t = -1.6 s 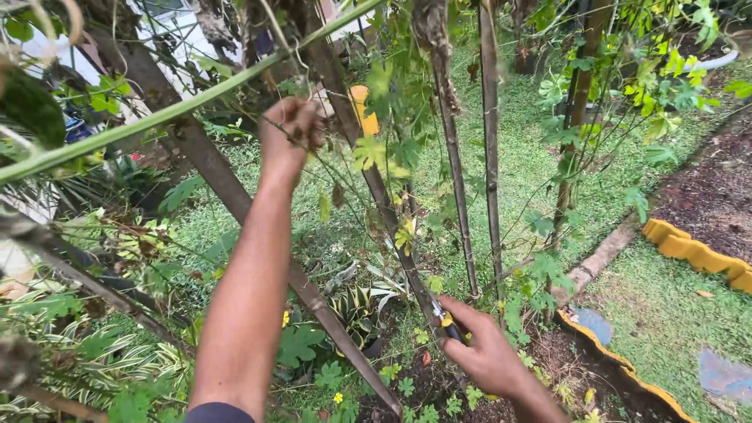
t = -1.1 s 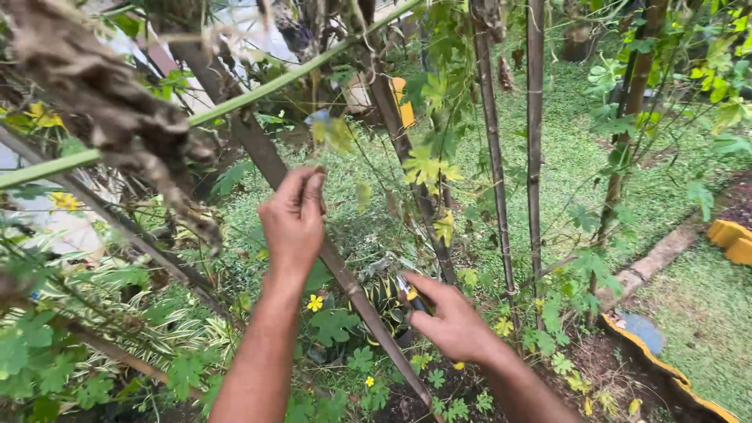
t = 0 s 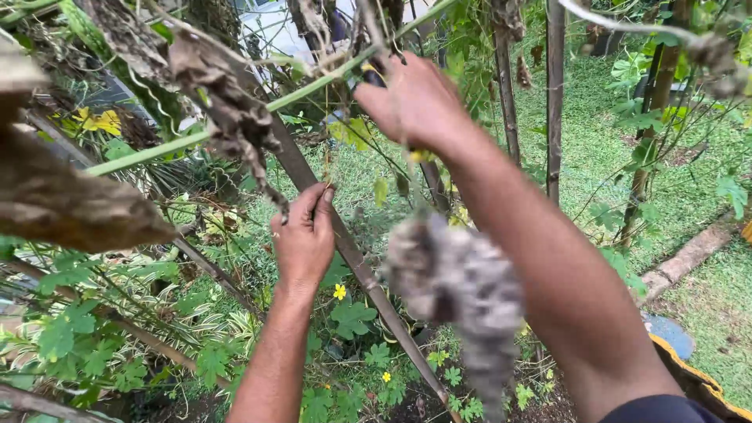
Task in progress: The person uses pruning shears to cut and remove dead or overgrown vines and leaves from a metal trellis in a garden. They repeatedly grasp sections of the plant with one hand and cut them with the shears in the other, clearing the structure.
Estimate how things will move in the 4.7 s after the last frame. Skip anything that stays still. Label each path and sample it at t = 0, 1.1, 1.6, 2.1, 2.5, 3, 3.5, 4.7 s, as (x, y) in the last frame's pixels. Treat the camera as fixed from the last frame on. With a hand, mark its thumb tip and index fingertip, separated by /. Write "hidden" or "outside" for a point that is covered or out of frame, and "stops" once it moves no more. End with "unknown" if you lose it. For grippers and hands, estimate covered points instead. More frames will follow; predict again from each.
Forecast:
yellow and black pruning shears: (369, 73) (470, 293) (472, 377) outside outside (482, 360) (468, 353) (423, 303)
right hand: (368, 95)/(385, 83) (466, 305)/(460, 287) (472, 394)/(466, 376) outside outside (479, 382)/(475, 362) (466, 370)/(465, 342) (423, 318)/(411, 308)

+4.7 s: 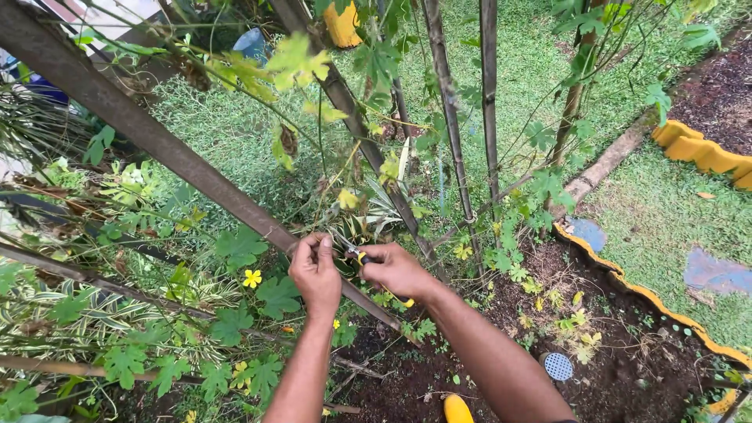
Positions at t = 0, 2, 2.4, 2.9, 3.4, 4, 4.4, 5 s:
yellow and black pruning shears: (362, 256) outside outside (476, 417) (484, 297) (475, 263) (490, 287) (471, 259)
thin yellow vine stem: hidden (434, 143) (434, 143) (437, 168) (457, 172) (451, 174) (439, 178) (426, 206)
left hand: (326, 239)/(328, 241) outside (419, 246)/(417, 227) (406, 177)/(403, 163) (412, 177)/(407, 176) (409, 189)/(405, 186) (393, 198)/(388, 199) (375, 219)/(367, 233)
right hand: (364, 272)/(350, 263) outside outside/(456, 419) (473, 421)/(469, 406) (482, 300)/(474, 292) (474, 254)/(469, 258) (488, 283)/(481, 282) (474, 280)/(472, 235)

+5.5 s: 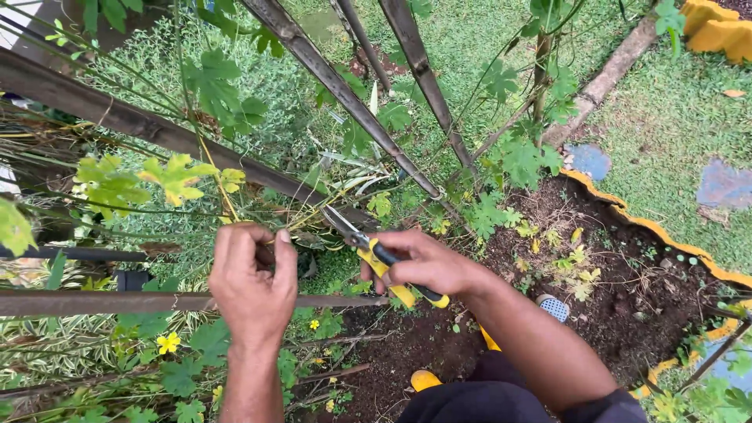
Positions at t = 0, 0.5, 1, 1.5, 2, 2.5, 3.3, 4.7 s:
yellow and black pruning shears: (374, 250) (385, 234) (390, 238) (394, 258) (387, 243) (402, 256) (318, 282) (442, 285)
thin yellow vine stem: (300, 220) (301, 223) (320, 226) (341, 232) (341, 239) (325, 263) (277, 286) hidden
left hand: (282, 234)/(271, 243) (285, 239)/(270, 246) (295, 240)/(282, 248) (317, 257)/(305, 251) (318, 267)/(308, 260) (299, 278)/(287, 279) (294, 304)/(286, 298) (325, 387)/(327, 376)
right hand: (392, 280)/(363, 264) (392, 265)/(355, 229) (392, 271)/(375, 215) (401, 295)/(393, 237) (394, 268)/(388, 221) (404, 288)/(401, 233) (345, 316)/(313, 266) (443, 303)/(436, 278)

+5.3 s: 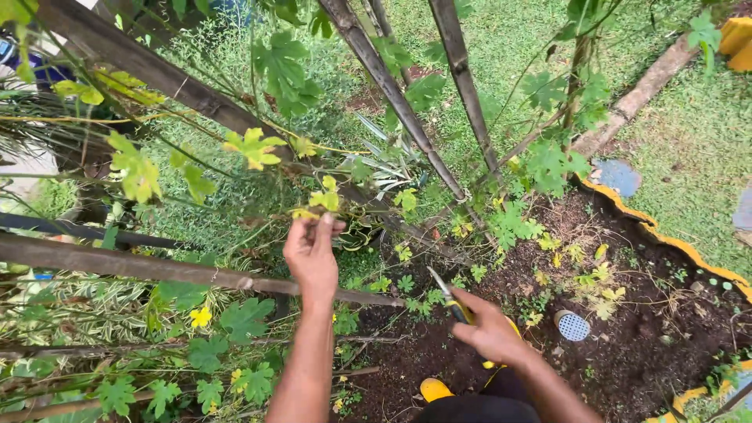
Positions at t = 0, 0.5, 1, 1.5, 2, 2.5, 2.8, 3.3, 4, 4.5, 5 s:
yellow and black pruning shears: (454, 305) (355, 274) (396, 270) (381, 250) (405, 251) (405, 266) (408, 235) (383, 233) (332, 274) (325, 249) (284, 290)
left hand: (331, 220)/(325, 212) (322, 250)/(319, 241) (356, 294)/(356, 280) (361, 232)/(362, 223) (380, 296)/(382, 293) (378, 360)/(376, 343) (394, 325)/(389, 305) (397, 337)/(391, 313) (379, 380)/(373, 357) outside/(345, 409) outside/(346, 417)
right hand: (456, 327)/(452, 288) (367, 304)/(356, 244) (401, 299)/(402, 247) (389, 279)/(392, 226) (404, 278)/(416, 232) (409, 286)/(413, 258) (411, 266)/(418, 222) (393, 256)/(392, 203) (340, 280)/(315, 265) (321, 249)/(298, 241) (287, 285)/(258, 289)

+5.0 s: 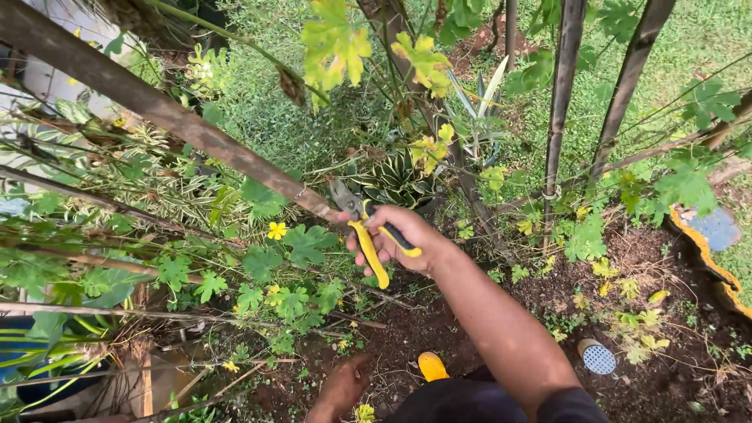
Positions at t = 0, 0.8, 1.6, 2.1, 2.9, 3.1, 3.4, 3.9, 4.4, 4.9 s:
yellow and black pruning shears: (365, 226) (364, 211) (408, 243) (466, 357) (506, 382) (493, 389) (516, 378) (509, 379) (513, 375) (501, 386)
left hand: (372, 378)/(369, 358) (377, 384)/(369, 363) (370, 339)/(374, 330) (405, 246)/(408, 245) (385, 122)/(393, 113) (392, 140)/(402, 125) (382, 144)/(394, 131) (429, 242)/(436, 237) (426, 324)/(434, 304) (475, 278)/(482, 265)
right hand: (372, 221)/(341, 216) (359, 231)/(366, 194) (409, 269)/(414, 230) (465, 374)/(469, 345) (497, 393)/(515, 375) (484, 397)/(501, 377) (503, 390)/(524, 369) (500, 392)/(518, 367) (506, 394)/(521, 369) (494, 399)/(508, 376)

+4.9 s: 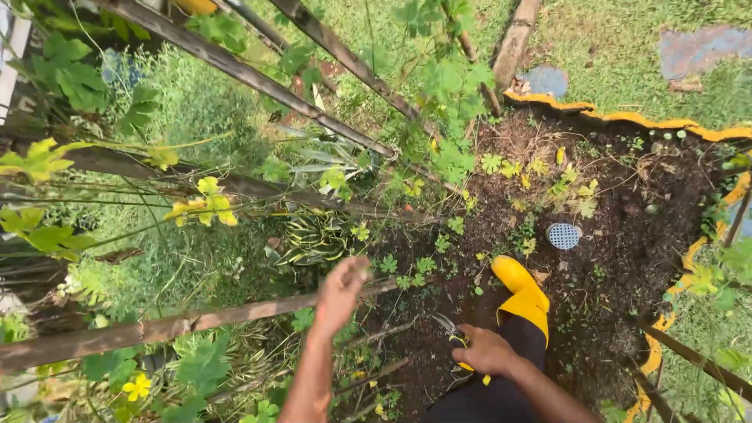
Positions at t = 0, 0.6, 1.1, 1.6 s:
yellow and black pruning shears: (459, 338) (500, 323) (471, 287) (473, 301)
left hand: (366, 275)/(368, 259) (333, 169)/(321, 158) (334, 181)/(341, 175) (391, 233)/(389, 216)
right hand: (457, 355)/(462, 325) (499, 341)/(507, 320) (471, 306)/(479, 282) (471, 317)/(482, 295)

